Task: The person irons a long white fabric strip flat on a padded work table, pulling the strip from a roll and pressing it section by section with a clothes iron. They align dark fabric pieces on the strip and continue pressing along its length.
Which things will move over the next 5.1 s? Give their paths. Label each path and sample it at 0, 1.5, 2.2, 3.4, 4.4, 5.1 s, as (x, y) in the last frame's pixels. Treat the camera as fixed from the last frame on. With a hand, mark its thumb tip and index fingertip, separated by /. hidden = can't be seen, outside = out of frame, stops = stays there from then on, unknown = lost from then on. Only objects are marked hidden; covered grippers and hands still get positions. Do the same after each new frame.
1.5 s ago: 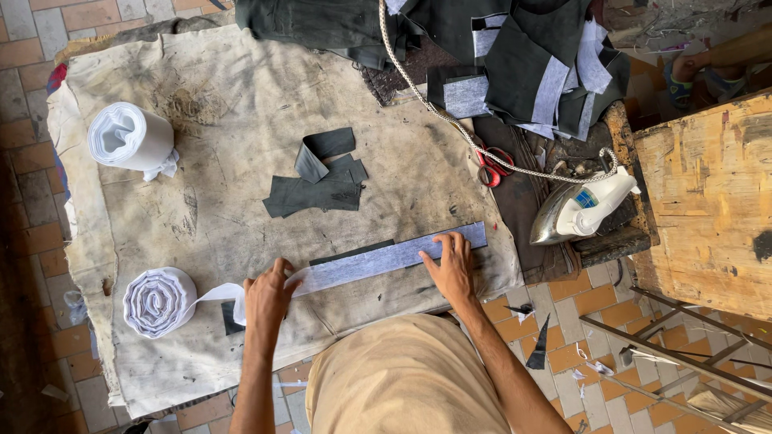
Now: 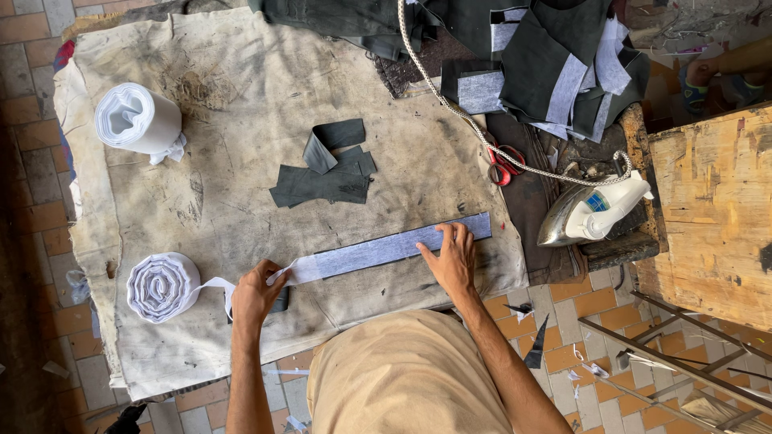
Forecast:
white clothes iron: (594, 211) (356, 264) (353, 242) (348, 255) (282, 246) (296, 242)
long white fabric strip: (362, 254) (340, 257) (334, 284) (337, 263) (313, 291) (309, 294)
left hand: (289, 271)/(280, 269) (307, 264)/(294, 260) (301, 292)/(291, 297) (290, 276)/(281, 274) (301, 294)/(291, 297) (294, 295)/(286, 299)
right hand: (417, 245)/(439, 225) (396, 261)/(448, 255) (402, 295)/(420, 277) (389, 264)/(404, 240) (346, 305)/(364, 291) (344, 306)/(364, 290)

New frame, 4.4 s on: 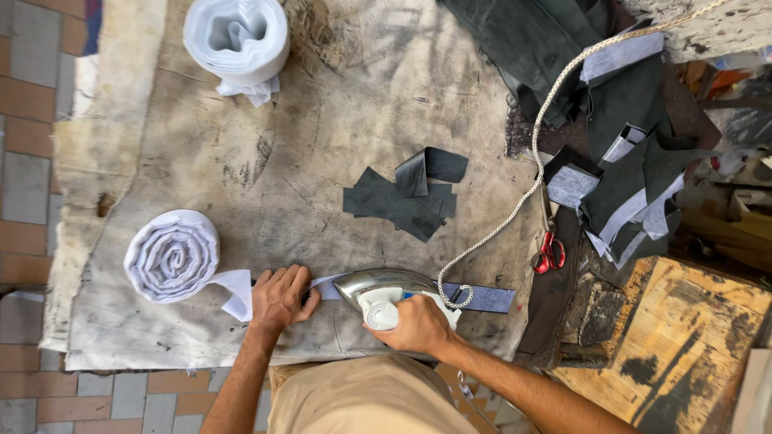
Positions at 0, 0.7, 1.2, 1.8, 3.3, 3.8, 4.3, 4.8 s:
white clothes iron: (392, 298) (391, 300) (440, 315) (443, 301) (503, 303) (505, 304) (516, 312) (559, 308)
long white fabric strip: (328, 287) (317, 285) (347, 267) (376, 286) (397, 275) (381, 277) (388, 269) (389, 278)
long dark fabric strip: (383, 291) (383, 291) (383, 291) (383, 291) (383, 291) (383, 291) (383, 291) (429, 305)
left hand: (313, 284)/(302, 283) (304, 280)/(293, 281) (297, 267)/(292, 258) (359, 302)/(369, 268) (364, 291)/(375, 263) (352, 294)/(360, 267) (358, 282)/(365, 259) (357, 278)/(362, 272)
right hand: (368, 328)/(387, 317) (363, 326)/(386, 315) (420, 338)/(436, 323) (426, 331)/(445, 322) (489, 320)/(505, 305) (485, 314)/(503, 302) (501, 324)/(517, 308) (552, 311)/(571, 298)

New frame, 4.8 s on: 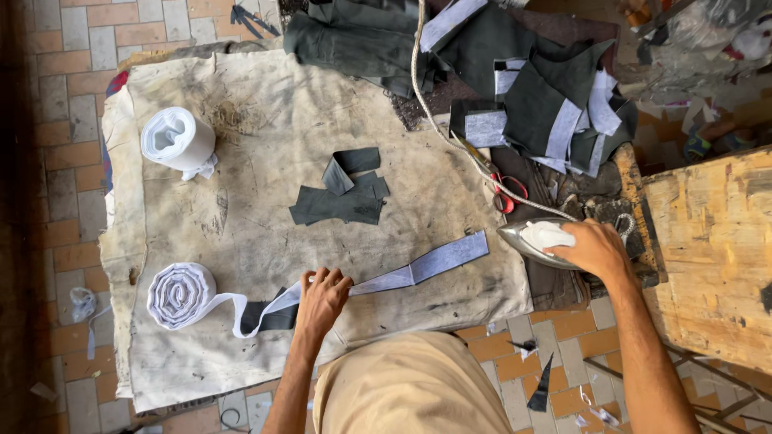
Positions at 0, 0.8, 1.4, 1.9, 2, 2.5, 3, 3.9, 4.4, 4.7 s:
long white fabric strip: (380, 282) (282, 302) (369, 300) (280, 297) (284, 309) (293, 308) (292, 315) stops
long dark fabric strip: (398, 278) (372, 291) (382, 292) (389, 273) (391, 272) (401, 271) (392, 273) stops
left hand: (346, 290)/(347, 282) (341, 306)/(340, 299) (342, 299)/(336, 290) (330, 311)/(336, 294) (333, 318)/(338, 298) (351, 301)/(350, 288) (351, 304)/(354, 290) (357, 296)/(360, 284) stops
right hand: (549, 251)/(565, 233) (401, 317)/(400, 314) (415, 304)/(414, 291) (439, 291)/(428, 284) (431, 297)/(427, 290) (423, 290)/(424, 277) (410, 296)/(411, 289) (383, 300)/(385, 296) (387, 303)/(389, 299) (389, 308)/(389, 297)

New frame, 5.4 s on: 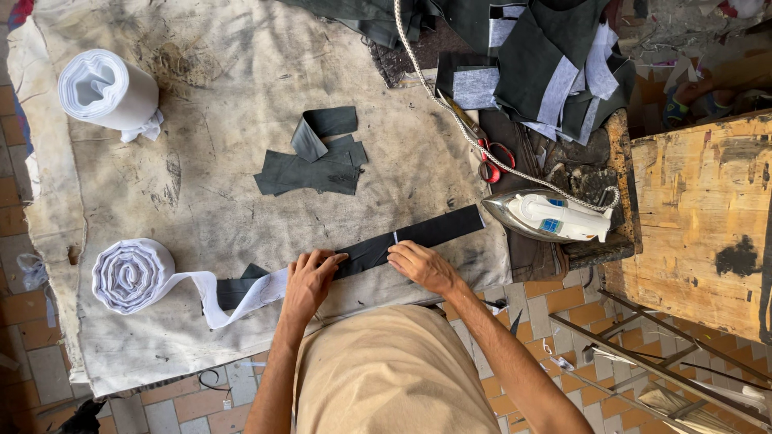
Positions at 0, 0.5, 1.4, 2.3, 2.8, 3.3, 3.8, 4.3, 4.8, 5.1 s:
white clothes iron: (548, 217) (548, 217) (548, 217) (548, 217) (548, 217) (548, 217) (548, 217) (543, 213) (501, 245) (396, 281)
long white fabric strip: (269, 288) (269, 288) (269, 288) (269, 288) (269, 288) (239, 317) (348, 270) (366, 266) (363, 267) (351, 267)
long dark fabric strip: (376, 248) (376, 250) (374, 249) (372, 247) (372, 249) (378, 251) (378, 261) (390, 261) (384, 262) (373, 255)
left hand: (336, 269)/(345, 253) (333, 272)/(345, 254) (329, 278)/(344, 258) (342, 263)/(343, 249) (322, 280)/(338, 256) (313, 271)/(308, 246) (299, 290)/(310, 274) (339, 268)/(343, 250) (350, 259)/(350, 252) (350, 255)/(351, 252)
right hand: (392, 264)/(392, 257) (397, 264)/(394, 254) (383, 276)/(379, 263) (368, 273)/(363, 262) (373, 273)/(370, 262) (424, 247)/(418, 223) (462, 253)/(446, 240) (517, 214)/(551, 187) (478, 261)/(503, 234) (380, 302)/(396, 271)

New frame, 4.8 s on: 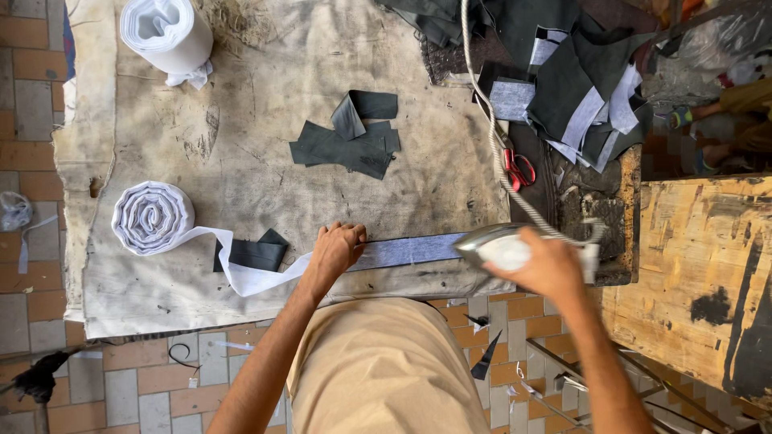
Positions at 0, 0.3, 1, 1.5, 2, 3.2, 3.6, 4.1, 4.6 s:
white clothes iron: (519, 252) (413, 271) (414, 275) (413, 281) (415, 272) (396, 263) (396, 266) (405, 264) (361, 250)
long white fabric strip: (380, 253) (369, 251) (305, 276) (370, 265) (365, 256) (331, 262) (330, 266) (337, 255) (307, 261)
long dark fabric strip: (401, 252) (375, 240) (467, 256) stops
left hand: (361, 246)/(363, 240) (362, 242)/(364, 239) (369, 263)/(368, 253) (343, 276)/(357, 259) (353, 244)/(342, 242) (322, 269)/(317, 252) (319, 272)/(313, 258) (309, 255)/(304, 237) (292, 262)/(287, 242)
right hand: (490, 266)/(517, 244) (389, 291)/(408, 264) (393, 310)/(417, 289) (394, 314)/(412, 296) (404, 298)/(414, 275) (381, 290)/(400, 273) (374, 289)/(400, 274) (399, 285)/(408, 264) (342, 270)/(358, 251)

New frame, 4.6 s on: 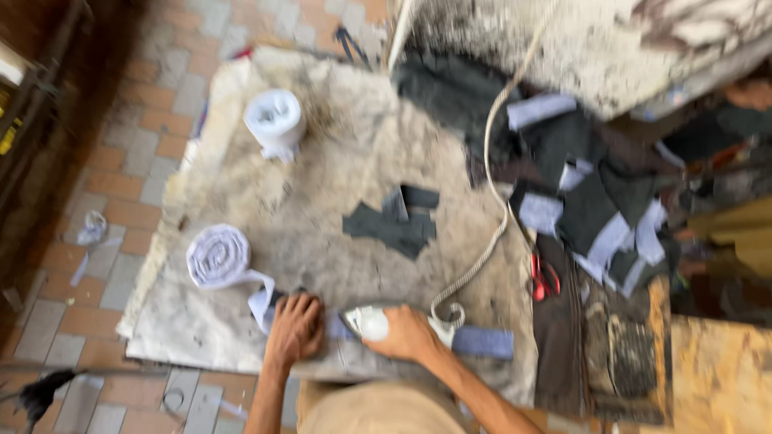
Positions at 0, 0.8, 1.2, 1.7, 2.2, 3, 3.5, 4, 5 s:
white clothes iron: (388, 325) (390, 327) (386, 327) (560, 349) (610, 350) (620, 364) stops
coiled roll of white fabric strip: (218, 256) (218, 256) (218, 256) (218, 256) (218, 256) (218, 256) (218, 256) (199, 259) (199, 262)
long white fabric strip: (335, 327) (343, 334) (332, 324) (370, 322) (390, 326) (408, 332) (492, 332) (465, 307) (405, 298)
long dark fabric strip: (476, 342) (476, 342) (476, 342) (476, 342) (476, 342) (501, 342) (611, 352) (587, 329) (520, 309)
left hand: (320, 325)/(320, 305) (328, 329)/(325, 314) (322, 305)/(320, 297) (332, 295)/(331, 294) (360, 329)/(371, 307) (347, 328)/(340, 313) (304, 315)/(305, 301) (216, 275)/(229, 236) (387, 366)/(392, 347)
right hand: (366, 342)/(384, 326) (371, 339)/(389, 318) (371, 342)/(393, 324) (546, 368)/(556, 342) (598, 341)/(619, 314) (573, 352)/(586, 334) (652, 354)/(674, 332) (679, 358)/(695, 334) (439, 330)/(444, 314)

